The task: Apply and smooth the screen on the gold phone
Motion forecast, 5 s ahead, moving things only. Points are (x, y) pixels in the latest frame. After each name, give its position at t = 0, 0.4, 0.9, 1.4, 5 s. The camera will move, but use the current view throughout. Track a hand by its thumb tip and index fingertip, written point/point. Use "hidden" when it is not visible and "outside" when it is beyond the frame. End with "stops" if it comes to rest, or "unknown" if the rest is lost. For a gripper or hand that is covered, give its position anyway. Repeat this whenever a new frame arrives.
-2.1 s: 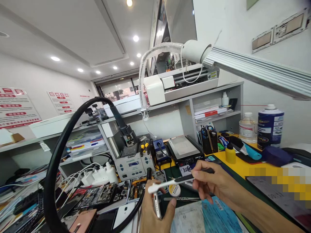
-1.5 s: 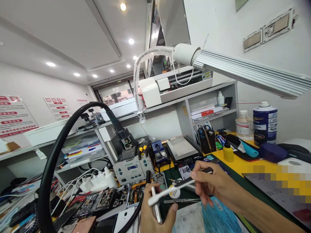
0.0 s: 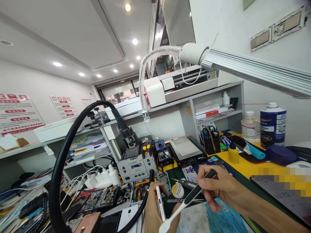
black and white toothbrush: (189, 199) (191, 200) (185, 186) (185, 201) (205, 189)
right hand: (198, 180)/(203, 183) (197, 176)/(202, 180) (197, 173)/(201, 178) (195, 179)/(200, 183) (206, 189)/(199, 183)

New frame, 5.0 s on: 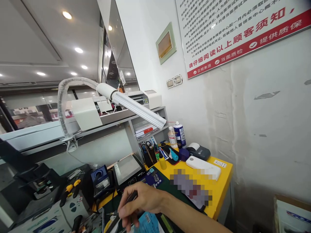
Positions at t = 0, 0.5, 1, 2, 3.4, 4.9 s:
black and white toothbrush: (121, 212) (129, 199) (106, 221) (105, 221) (109, 226) (112, 212)
right hand: (118, 214)/(120, 207) (116, 208)/(124, 198) (115, 200)/(124, 200) (114, 203)/(121, 207) (119, 203)/(131, 201) (119, 200)/(129, 199)

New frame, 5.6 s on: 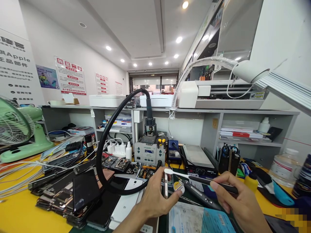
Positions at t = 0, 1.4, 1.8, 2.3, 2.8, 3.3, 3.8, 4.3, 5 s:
left hand: (177, 191)/(172, 178) (179, 195)/(172, 178) (178, 196)/(172, 173) (178, 196)/(173, 174) (177, 195)/(172, 175) (177, 195)/(172, 173) (178, 196)/(170, 169) (178, 195)/(171, 174) (177, 196)/(172, 175)
right hand: (212, 182)/(215, 188) (213, 180)/(217, 189) (214, 178)/(221, 190) (210, 178)/(213, 186) (210, 182)/(213, 186) (209, 182)/(213, 185) (207, 181)/(206, 182) (208, 182)/(207, 189) (208, 182)/(205, 183)

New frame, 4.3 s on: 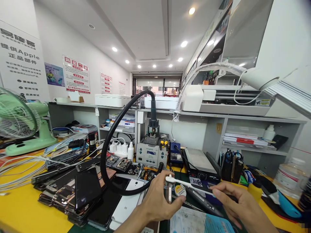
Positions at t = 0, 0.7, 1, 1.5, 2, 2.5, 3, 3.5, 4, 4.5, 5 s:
gold phone: (170, 190) (170, 191) (169, 191) (173, 187) (172, 185) (172, 184) (172, 183) (172, 182) (173, 185) (174, 192) (176, 197)
black and white toothbrush: (200, 190) (200, 186) (200, 184) (202, 183) (200, 188) (201, 187) (200, 185) (203, 192) (202, 183) (205, 184) (208, 196)
left hand: (181, 198)/(174, 177) (180, 199)/(175, 178) (180, 204)/(175, 182) (175, 200)/(178, 176) (176, 198)/(176, 171) (176, 197)/(176, 172) (177, 197)/(176, 172) (177, 198)/(177, 173) (178, 199)/(177, 173) (180, 208)/(181, 178) (181, 217)/(182, 180)
right hand: (212, 188)/(210, 194) (211, 187)/(208, 188) (210, 186)/(207, 185) (211, 185)/(207, 185) (213, 191)/(210, 197) (211, 188)/(208, 193) (212, 190)/(208, 191) (212, 192)/(208, 194) (213, 187)/(207, 186) (216, 188)/(210, 186) (220, 194)/(215, 196)

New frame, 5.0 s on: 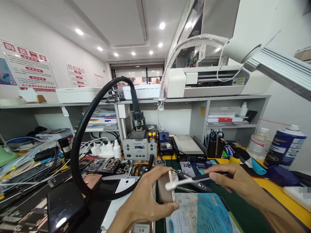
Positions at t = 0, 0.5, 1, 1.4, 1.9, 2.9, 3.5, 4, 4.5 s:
gold phone: (168, 188) (167, 187) (165, 182) (161, 180) (161, 178) stops
black and white toothbrush: (198, 178) (194, 170) (189, 172) (190, 175) (192, 174) (189, 176) stops
left hand: (175, 208)/(173, 170) (173, 204)/(171, 169) (171, 196)/(171, 167) (165, 185)/(165, 162) (164, 183)/(162, 159) stops
right hand: (209, 175)/(205, 176) (204, 168)/(201, 170) (203, 174)/(208, 187) (201, 174)/(205, 186) (202, 175)/(209, 185) (201, 175)/(208, 186) (203, 175)/(209, 186) (204, 175)/(211, 186) (204, 176)/(210, 187)

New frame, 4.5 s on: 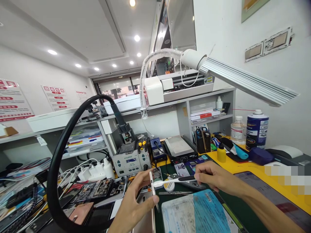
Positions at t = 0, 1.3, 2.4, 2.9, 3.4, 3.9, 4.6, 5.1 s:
black and white toothbrush: (182, 180) (182, 181) (183, 181) (184, 175) (182, 174) stops

